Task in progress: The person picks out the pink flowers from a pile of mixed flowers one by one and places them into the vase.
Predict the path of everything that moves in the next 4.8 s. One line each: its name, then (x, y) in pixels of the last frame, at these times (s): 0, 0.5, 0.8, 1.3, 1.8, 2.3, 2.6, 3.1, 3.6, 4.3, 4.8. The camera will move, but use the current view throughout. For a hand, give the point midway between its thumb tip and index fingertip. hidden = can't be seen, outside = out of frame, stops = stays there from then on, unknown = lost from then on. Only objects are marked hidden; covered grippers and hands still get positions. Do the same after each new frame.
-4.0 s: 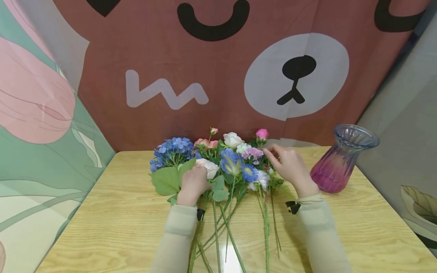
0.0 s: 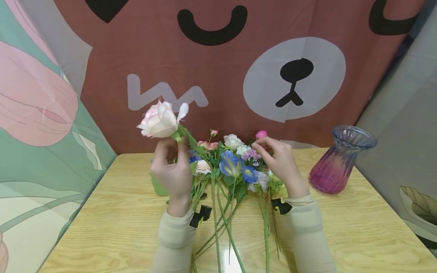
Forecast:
pale pink rose: (161, 123) (169, 121) (183, 121) (201, 123) (209, 125) (212, 126) (211, 126) (211, 125) (218, 119) (235, 101) (258, 82)
left hand: (183, 139) (193, 137) (205, 136) (218, 139) (223, 142) (224, 143) (224, 142) (224, 143) (222, 141) (203, 147) (189, 151)
right hand: (255, 147) (250, 148) (247, 151) (242, 156) (240, 159) (239, 163) (238, 164) (239, 162) (240, 160) (248, 148) (265, 135)

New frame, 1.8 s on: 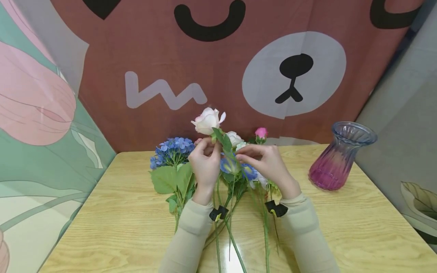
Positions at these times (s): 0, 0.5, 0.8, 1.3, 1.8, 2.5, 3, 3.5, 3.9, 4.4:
pale pink rose: (208, 123) (210, 123) (209, 123) (209, 123) (217, 117) (233, 98) (256, 79) (287, 52) (306, 35) (347, 10)
left hand: (222, 140) (222, 141) (222, 140) (223, 140) (221, 138) (202, 145) (187, 150) (172, 158) (168, 161) (158, 165)
right hand: (239, 157) (238, 161) (237, 161) (238, 160) (239, 157) (247, 145) (264, 132) (291, 112) (307, 99) (335, 82)

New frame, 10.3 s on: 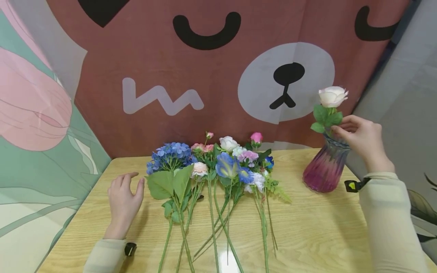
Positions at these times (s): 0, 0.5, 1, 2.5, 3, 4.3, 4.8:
pale pink rose: (333, 99) (323, 99) (327, 97) stops
left hand: (141, 178) (140, 177) (140, 177) (183, 158) (201, 155) (247, 176) (245, 173)
right hand: (338, 127) (340, 126) (342, 122) (315, 128) (306, 134) (291, 143) (293, 143)

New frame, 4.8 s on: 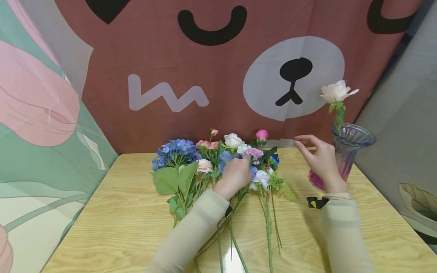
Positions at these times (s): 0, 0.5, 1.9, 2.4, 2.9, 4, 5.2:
pink carnation: (254, 154) (257, 154) (261, 147) (260, 136) (258, 127) (251, 104) (242, 103)
left hand: (250, 171) (251, 162) (258, 157) (259, 149) (259, 142) (255, 119) (248, 117)
right hand: (299, 141) (299, 141) (297, 141) (296, 140) (289, 139) (277, 133) (260, 133)

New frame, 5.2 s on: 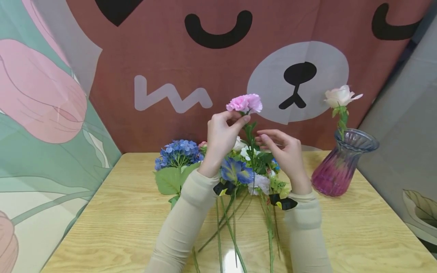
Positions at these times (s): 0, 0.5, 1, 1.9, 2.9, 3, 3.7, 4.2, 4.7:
pink carnation: (244, 105) (241, 108) (243, 111) (239, 112) (242, 111) (244, 111) (270, 87) (286, 72) (309, 53)
left hand: (250, 120) (247, 121) (249, 125) (247, 126) (236, 131) (232, 131) (217, 140) (209, 148) (200, 152)
right hand: (263, 136) (255, 142) (254, 145) (254, 144) (257, 144) (258, 143) (279, 126) (294, 112) (313, 98)

